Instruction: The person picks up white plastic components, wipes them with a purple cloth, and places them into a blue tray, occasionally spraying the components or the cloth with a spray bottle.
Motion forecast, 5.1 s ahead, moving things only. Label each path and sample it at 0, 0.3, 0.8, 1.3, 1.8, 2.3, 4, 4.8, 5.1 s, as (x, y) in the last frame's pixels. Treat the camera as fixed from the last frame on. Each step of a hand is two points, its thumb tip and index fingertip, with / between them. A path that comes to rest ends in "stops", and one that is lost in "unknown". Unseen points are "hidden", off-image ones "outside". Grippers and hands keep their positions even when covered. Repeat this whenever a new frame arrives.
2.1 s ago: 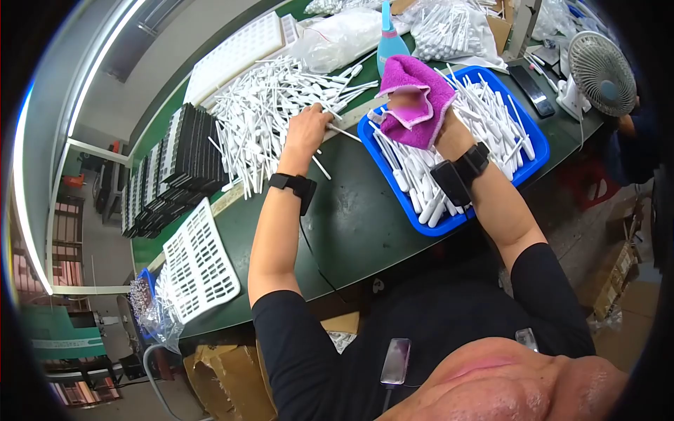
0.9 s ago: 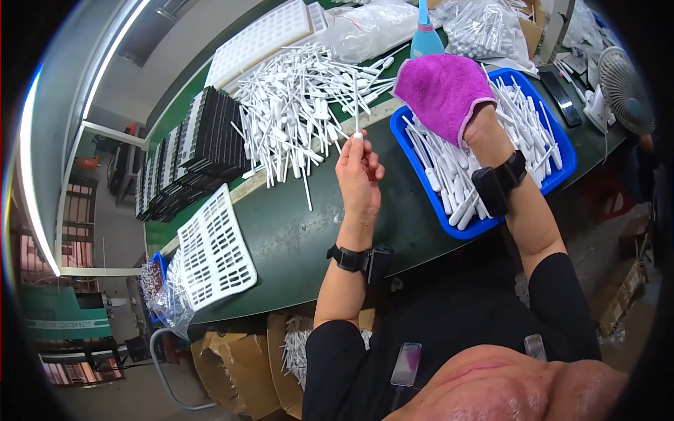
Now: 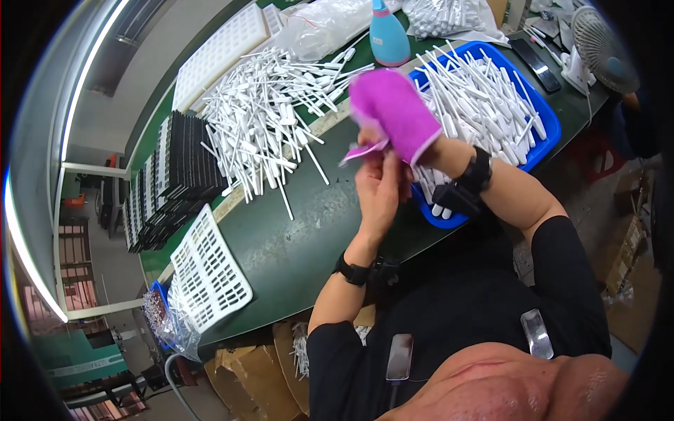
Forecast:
purple cloth: (393, 111) (385, 151) (406, 116) (469, 79) (447, 89) (443, 87) (434, 80) (448, 69) (472, 50)
white plastic component: hidden hidden (393, 133) (409, 115) hidden hidden hidden hidden hidden
white plastic component: hidden hidden hidden hidden (290, 138) (293, 122) hidden (353, 118) (384, 67)
left hand: (390, 152)/(402, 164) (311, 145)/(326, 143) (325, 144)/(339, 134) (387, 96)/(397, 110) (312, 142)/(299, 157) (300, 126)/(311, 117) unknown
right hand: (380, 86)/(381, 99) (360, 164)/(350, 156) (368, 92)/(364, 109) (471, 24)/(473, 48) (439, 35)/(452, 68) (439, 28)/(447, 60) (422, 38)/(431, 69) (429, 30)/(432, 54) (458, 21)/(472, 44)

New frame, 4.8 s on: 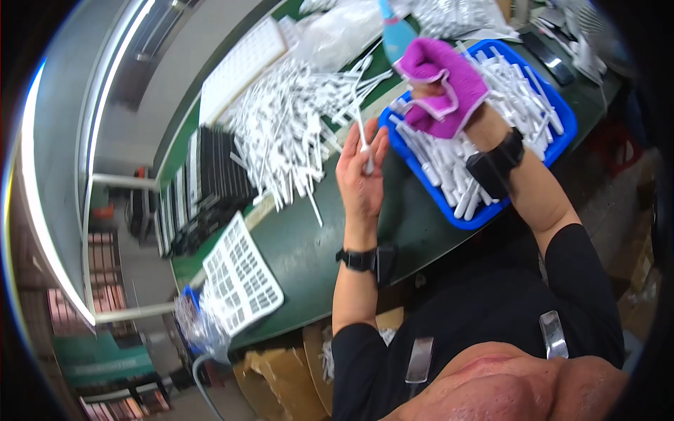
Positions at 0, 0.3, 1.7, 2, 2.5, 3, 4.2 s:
purple cloth: (442, 86) (463, 63) (433, 110) (436, 110) (425, 124) (428, 117) (414, 108)
white plastic component: (364, 142) (380, 99) hidden hidden hidden hidden hidden
white plastic component: hidden hidden hidden hidden (342, 187) (333, 153) (420, 153)
white plastic component: hidden hidden hidden (315, 116) (364, 152) stops
left hand: (362, 155)/(357, 127) (379, 124)/(390, 93) (320, 130)/(321, 126) (327, 123)/(327, 122) (341, 194)/(330, 199) (339, 171)/(345, 163) (415, 160)/(427, 164)
right hand: (420, 51)/(425, 76) (446, 37)/(462, 57) (409, 71)/(418, 90) (412, 70)/(421, 91) (400, 84)/(414, 108) (404, 80)/(417, 106) (397, 92)/(392, 114)

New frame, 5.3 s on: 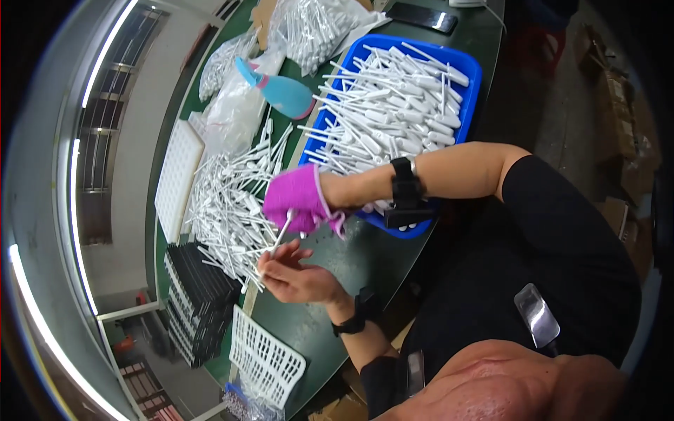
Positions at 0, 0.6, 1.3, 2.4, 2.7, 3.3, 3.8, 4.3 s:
purple cloth: (298, 200) (304, 135) (302, 168) (288, 213) (295, 191) (280, 178) (316, 141) (304, 183)
white plastic component: (281, 235) (273, 174) hidden hidden hidden hidden hidden hidden
white plastic component: hidden hidden (292, 214) (254, 258) (264, 250) (263, 225) (335, 201) (270, 220)
left hand: (269, 262)/(275, 245) (247, 193)/(252, 185) (287, 219)/(285, 225) (250, 264)/(247, 248) (262, 257)/(261, 240) (273, 234)/(277, 223) (325, 204)/(344, 208) (264, 232)/(276, 227)
right hand: (288, 226)/(284, 220) (298, 156)/(294, 145) (275, 142)/(286, 161) (273, 211)/(271, 212) (269, 182)/(265, 177) (269, 162)/(262, 180) (290, 115)/(299, 130) (293, 194)/(290, 195)

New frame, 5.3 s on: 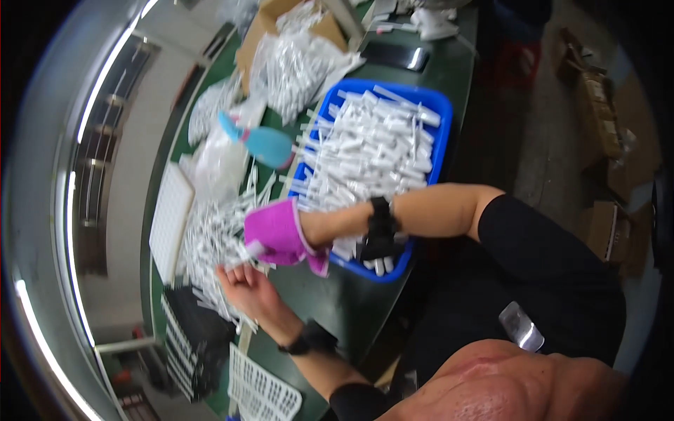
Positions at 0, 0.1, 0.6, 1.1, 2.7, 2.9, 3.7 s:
purple cloth: (279, 234) (296, 255) (299, 273) (283, 243) (288, 230) (283, 230) (270, 257)
white plastic component: (242, 256) (241, 246) (277, 215) hidden hidden hidden hidden
white plastic component: hidden hidden hidden (254, 280) (267, 270) (264, 282) (255, 282)
left hand: (217, 263)/(226, 266) (222, 251)/(228, 251) (270, 217)/(272, 211) (250, 273)/(246, 283) (268, 286)/(273, 279) (263, 284)/(268, 274) (264, 295)/(271, 287)
right hand: (278, 262)/(270, 256) (293, 283)/(284, 280) (288, 264)/(271, 264) (262, 220)/(253, 231) (258, 220)/(269, 232) (278, 221)/(271, 226) (254, 244)/(255, 259)

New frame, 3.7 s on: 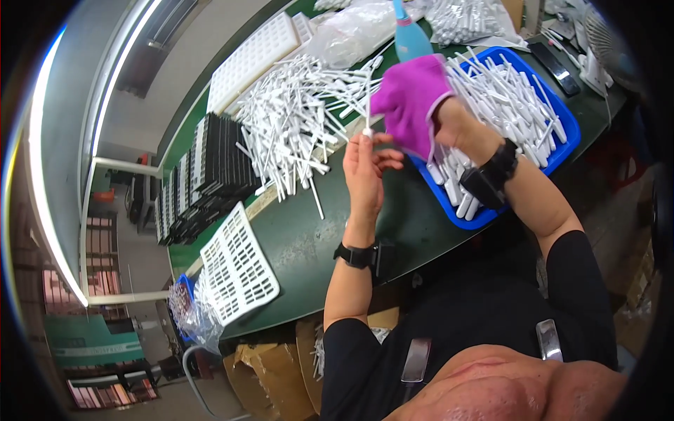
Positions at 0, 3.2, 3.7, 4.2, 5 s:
purple cloth: (411, 101) (460, 54) (449, 96) (469, 167) (428, 128)
white plastic component: (368, 116) hidden hidden (555, 141) hidden
left hand: (369, 133)/(378, 132) (452, 10)/(437, 4) (426, 32)/(419, 30) (543, 133)/(547, 127) (492, 11)/(488, 3)
right hand: (406, 78)/(393, 92) (486, 43)/(474, 44) (467, 93)/(444, 86) (500, 180)/(485, 189) (417, 141)/(394, 124)

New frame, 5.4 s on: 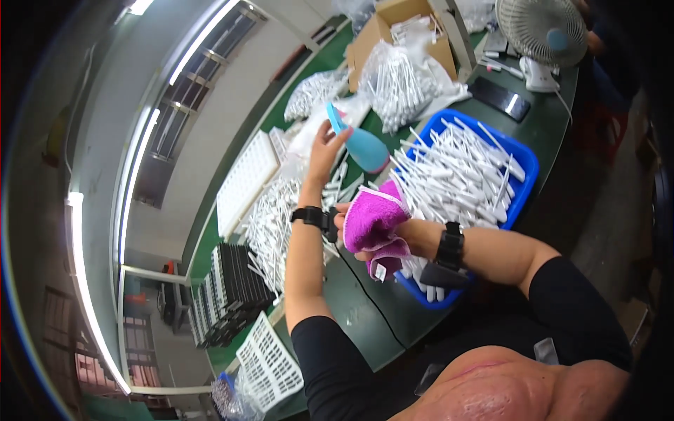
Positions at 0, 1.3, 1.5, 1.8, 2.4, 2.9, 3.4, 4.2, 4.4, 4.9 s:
purple cloth: (376, 223) (374, 180) (379, 174) (380, 169) (378, 172) (377, 176) (395, 170) (390, 185) (379, 196) (371, 192)
light blue spray bottle: (363, 147) (327, 233) (335, 236) (338, 232) (340, 230) (336, 232) (323, 176) (346, 152) stops
white plastic component: hidden hidden hidden hidden hidden hidden hidden hidden (323, 203) (328, 185)
left hand: (341, 132)/(332, 121) (358, 197)/(351, 200) (370, 199)/(361, 205) (370, 192)/(364, 201) (371, 198)/(364, 200) (364, 194)/(353, 194) (307, 139)/(309, 142) (318, 204)/(316, 201) (323, 210)/(321, 210) (331, 189)/(324, 191)
right hand: (343, 212)/(352, 228) (359, 167)/(338, 161) (379, 152)/(351, 151) (386, 143)/(357, 145) (380, 143)/(354, 152) (375, 148)/(350, 155) (399, 131)/(396, 141) (384, 157)/(379, 167) (366, 163)/(361, 176) (362, 165)/(357, 178)

